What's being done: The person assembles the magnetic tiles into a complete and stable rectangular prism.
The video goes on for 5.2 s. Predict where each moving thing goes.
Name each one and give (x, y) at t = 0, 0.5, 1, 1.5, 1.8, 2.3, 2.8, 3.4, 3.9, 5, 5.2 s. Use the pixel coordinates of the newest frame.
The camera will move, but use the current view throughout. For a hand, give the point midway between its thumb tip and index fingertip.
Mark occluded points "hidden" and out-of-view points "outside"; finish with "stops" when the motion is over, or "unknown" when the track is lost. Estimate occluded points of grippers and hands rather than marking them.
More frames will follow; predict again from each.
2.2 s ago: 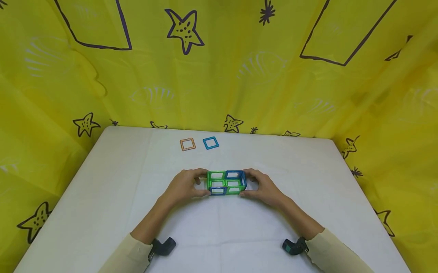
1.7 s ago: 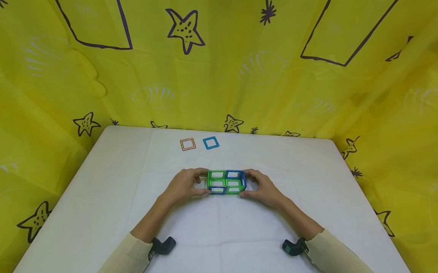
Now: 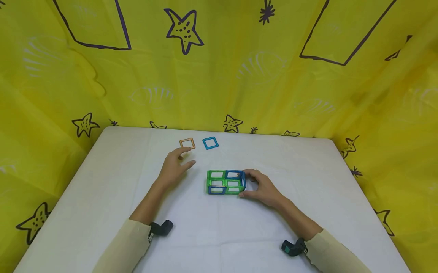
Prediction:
orange square magnetic tile: (188, 143) (188, 143) (188, 144) (188, 145) (190, 147) (193, 151) (200, 153) (210, 160) (215, 168) (217, 177) (217, 178)
left hand: (195, 155) (188, 145) (187, 143) (188, 144) (190, 146) (193, 150) (201, 152) (210, 160) (215, 168) unknown

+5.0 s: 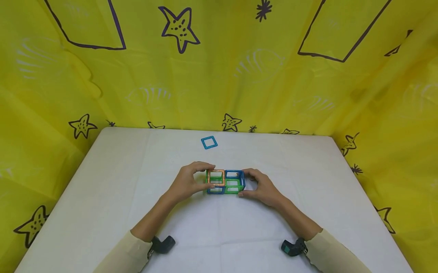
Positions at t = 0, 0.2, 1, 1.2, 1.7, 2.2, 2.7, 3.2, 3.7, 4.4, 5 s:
light blue square magnetic tile: (209, 142) (209, 142) (209, 142) (209, 142) (209, 142) (209, 142) (209, 142) (209, 142) (209, 143) (209, 143) (218, 147)

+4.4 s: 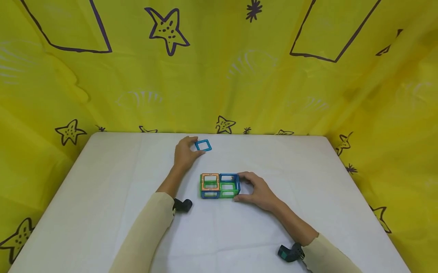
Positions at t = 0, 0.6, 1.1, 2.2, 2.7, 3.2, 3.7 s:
light blue square magnetic tile: (203, 146) (211, 150) (222, 161) (231, 181) stops
left hand: (203, 144) (211, 149) (221, 160) (232, 180) (231, 182) stops

